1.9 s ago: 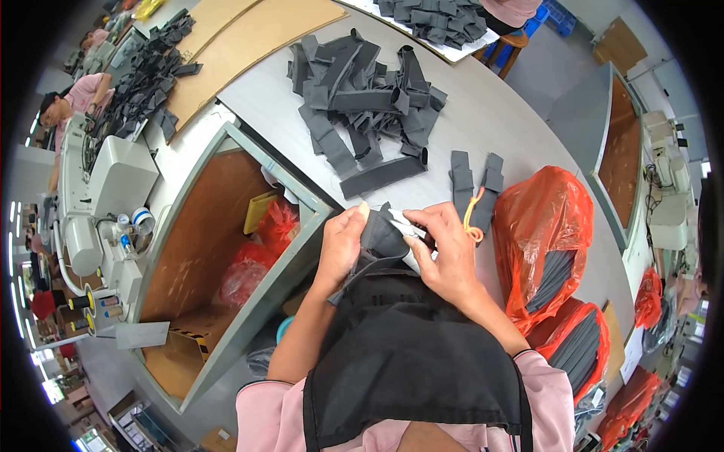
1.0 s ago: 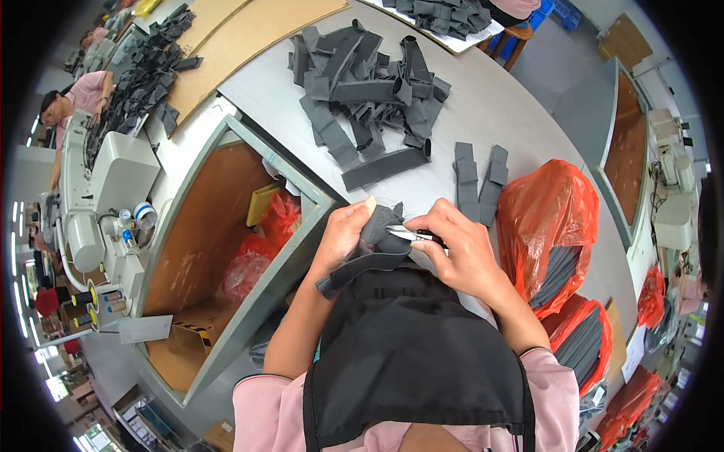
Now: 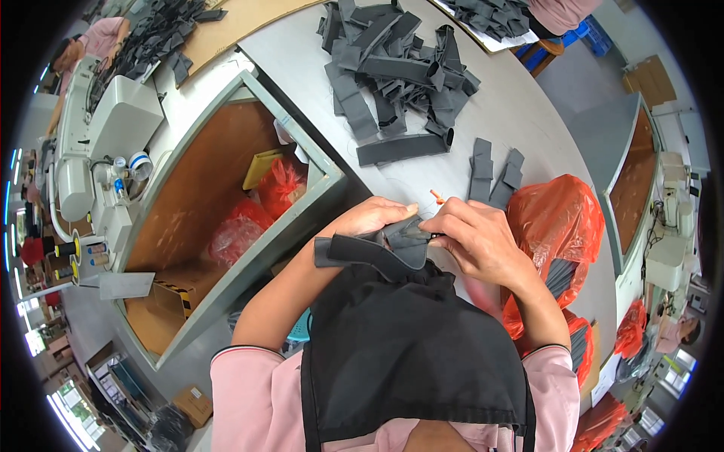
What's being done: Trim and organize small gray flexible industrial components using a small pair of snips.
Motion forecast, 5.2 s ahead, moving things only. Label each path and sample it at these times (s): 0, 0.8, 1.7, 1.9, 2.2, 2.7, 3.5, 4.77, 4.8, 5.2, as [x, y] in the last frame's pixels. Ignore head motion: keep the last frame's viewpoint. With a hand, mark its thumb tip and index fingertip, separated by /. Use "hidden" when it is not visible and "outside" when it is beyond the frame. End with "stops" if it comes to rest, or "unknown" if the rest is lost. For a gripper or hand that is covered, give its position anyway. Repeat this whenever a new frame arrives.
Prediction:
gray fabric strap: [390, 246] [415, 219] [387, 178] [388, 176] [386, 174] [382, 173] [385, 174] [352, 165] [354, 171] [368, 168]
small snips with orange cord: [428, 235] [436, 239] [427, 229] [421, 223] [429, 222] [420, 221] [418, 214] [407, 181] [414, 188] [414, 201]
left hand: [417, 201]/[419, 226] [417, 211]/[421, 192] [397, 217]/[378, 173] [397, 216]/[376, 170] [396, 215]/[375, 170] [395, 215]/[372, 168] [396, 218]/[376, 170] [384, 193]/[364, 174] [374, 192]/[354, 174] [385, 207]/[362, 178]
right hand: [437, 243]/[433, 227] [415, 251]/[433, 231] [427, 239]/[431, 218] [423, 234]/[426, 213] [426, 227]/[429, 215] [422, 228]/[428, 214] [419, 226]/[428, 209] [410, 199]/[406, 179] [407, 200]/[406, 179] [418, 212]/[418, 196]

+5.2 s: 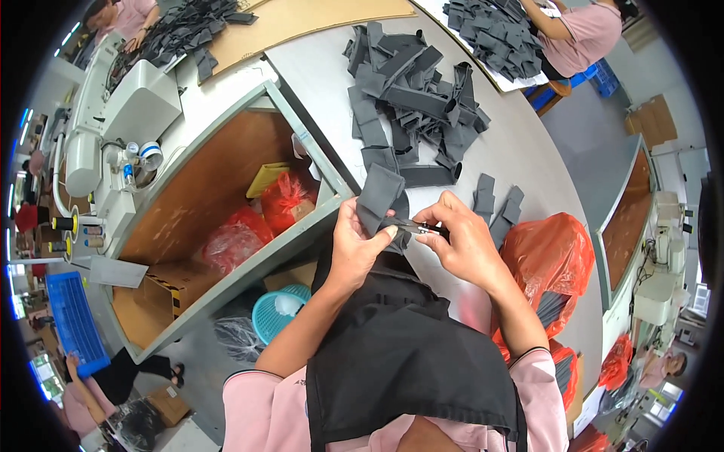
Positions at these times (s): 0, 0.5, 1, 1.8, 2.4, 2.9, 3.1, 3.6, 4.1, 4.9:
gray fabric strap: [381, 192] [384, 195] [390, 194] [387, 192] [384, 190] [389, 197] [379, 201] [337, 174] [364, 185] [381, 201]
small snips with orange cord: [421, 227] [415, 224] [420, 224] [420, 234] [411, 220] [394, 192] [390, 190] [415, 222] [411, 230] [423, 232]
right hand: [424, 238]/[425, 223] [415, 234]/[416, 220] [419, 234]/[418, 220] [422, 241]/[420, 229] [397, 226]/[402, 207] [385, 187]/[391, 186] [384, 183]/[384, 186] [398, 218]/[397, 203] [408, 236]/[412, 220] [423, 239]/[424, 223]

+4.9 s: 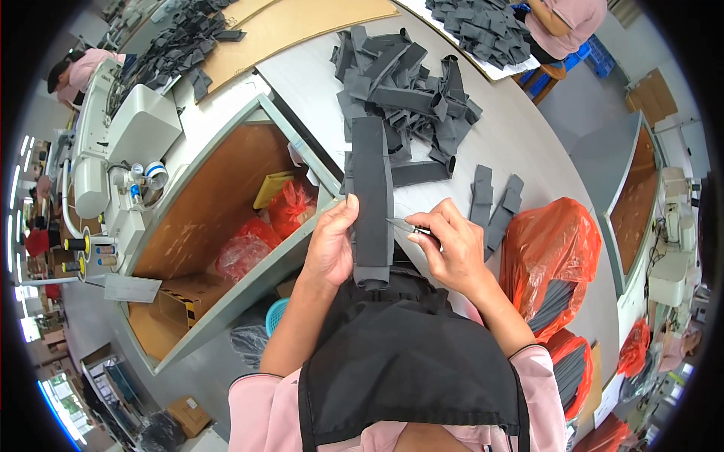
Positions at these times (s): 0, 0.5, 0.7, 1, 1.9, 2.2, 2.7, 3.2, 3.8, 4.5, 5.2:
gray fabric strap: [371, 201] [373, 201] [372, 201] [379, 205] [382, 217] [385, 210] [378, 203] [381, 204] [386, 211] [359, 217] [374, 215]
small snips with orange cord: [414, 228] [415, 233] [416, 235] [426, 235] [414, 250] [424, 242] [396, 267] [392, 270] [399, 241] [392, 245] [383, 256]
left hand: [349, 195]/[370, 195] [355, 196]/[373, 199] [353, 195]/[372, 195] [359, 200]/[379, 204] [364, 204]/[378, 211] [369, 204]/[384, 210] [361, 199]/[375, 207] [364, 202]/[379, 208] [369, 210]/[385, 213] [360, 209]/[363, 232] [376, 214]/[377, 232]
right hand: [415, 235]/[414, 220] [418, 242]/[421, 227] [417, 243]/[420, 228] [421, 242]/[427, 226] [416, 256]/[417, 241] [419, 252]/[421, 237] [397, 275]/[398, 258] [397, 274]/[397, 263] [402, 248]/[402, 234] [389, 252]/[393, 237] [387, 262]/[386, 248]

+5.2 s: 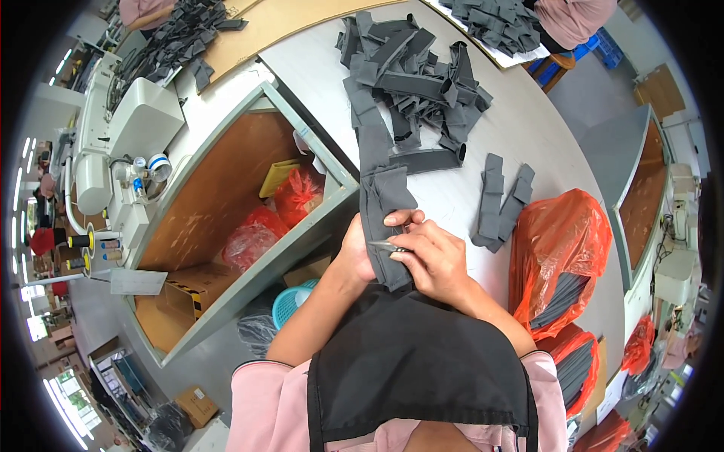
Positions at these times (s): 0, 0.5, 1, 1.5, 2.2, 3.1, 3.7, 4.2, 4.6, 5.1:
gray fabric strap: [384, 203] [387, 204] [389, 205] [390, 204] [399, 214] [399, 218] [402, 224] [414, 222] [420, 236] [416, 239]
small snips with orange cord: [394, 246] [394, 247] [400, 250] [411, 246] [428, 223] [442, 212] [440, 218] [463, 201] stops
left hand: [386, 203]/[387, 222] [388, 200]/[392, 221] [387, 197]/[398, 216] [392, 204]/[393, 220] [400, 201]/[415, 193] [409, 213]/[417, 215] [415, 219]/[420, 219] [421, 229]/[425, 220] [437, 221]/[440, 189] [433, 215]/[446, 197]
right hand: [397, 253]/[397, 238] [398, 255]/[397, 242] [400, 257]/[400, 243] [403, 256]/[407, 236] [406, 238]/[418, 232] [444, 220]/[447, 203] [443, 224]/[445, 204] [452, 205]/[463, 187] [444, 203]/[452, 194] [455, 207]/[459, 189]

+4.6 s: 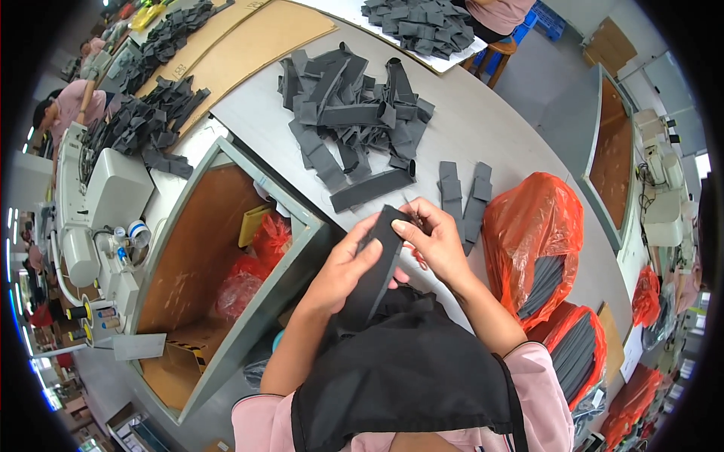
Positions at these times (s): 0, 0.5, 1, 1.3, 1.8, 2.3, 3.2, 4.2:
gray fabric strap: [376, 262] [371, 266] [362, 274] [363, 286] stops
small snips with orange cord: [415, 217] [413, 219] [425, 220] [415, 237] [405, 246] [424, 246] [413, 249] [406, 249]
left hand: [385, 246]/[387, 214] [379, 241]/[393, 220] [372, 254]/[381, 230] [377, 268]/[390, 248] [376, 273]/[390, 258] [377, 276]/[391, 268] [382, 276]/[387, 265] [381, 277]/[384, 274]
right hand: [392, 226]/[398, 216] [402, 228]/[402, 210] [422, 232]/[419, 210] [422, 243]/[408, 225] [416, 252]/[406, 238] [430, 252]/[420, 237] [416, 258]/[410, 241] [413, 256]/[408, 241]

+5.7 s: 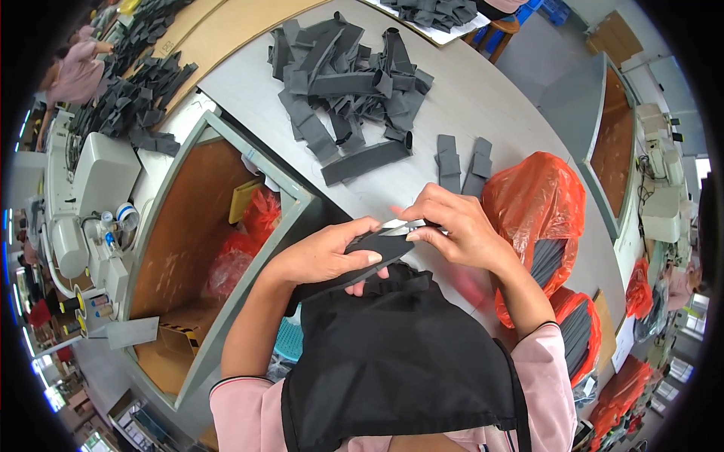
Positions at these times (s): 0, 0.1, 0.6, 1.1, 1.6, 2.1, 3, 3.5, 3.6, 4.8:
gray fabric strap: [360, 262] [358, 262] [371, 239] [377, 238] [377, 237] [398, 210] [366, 222] stops
small snips with orange cord: [407, 226] [410, 220] [421, 218] [419, 226] [425, 225] [450, 181] [406, 216] [405, 221] [404, 221] [399, 225]
left hand: [377, 257]/[389, 242] [374, 256]/[386, 246] [376, 249]/[385, 233] [379, 246]/[393, 220] [382, 249]/[396, 220] [398, 254]/[349, 156] [377, 213]/[380, 210] [380, 221]/[379, 215] [381, 222]/[379, 217] [379, 225]/[375, 213]
right hand: [414, 235]/[409, 218] [414, 232]/[409, 213] [418, 229]/[416, 214] [412, 234]/[413, 219] [415, 225]/[412, 214] [422, 186]/[421, 169] [407, 225]/[410, 206] [408, 229]/[411, 213] [405, 227]/[407, 212] [396, 230]/[402, 215]

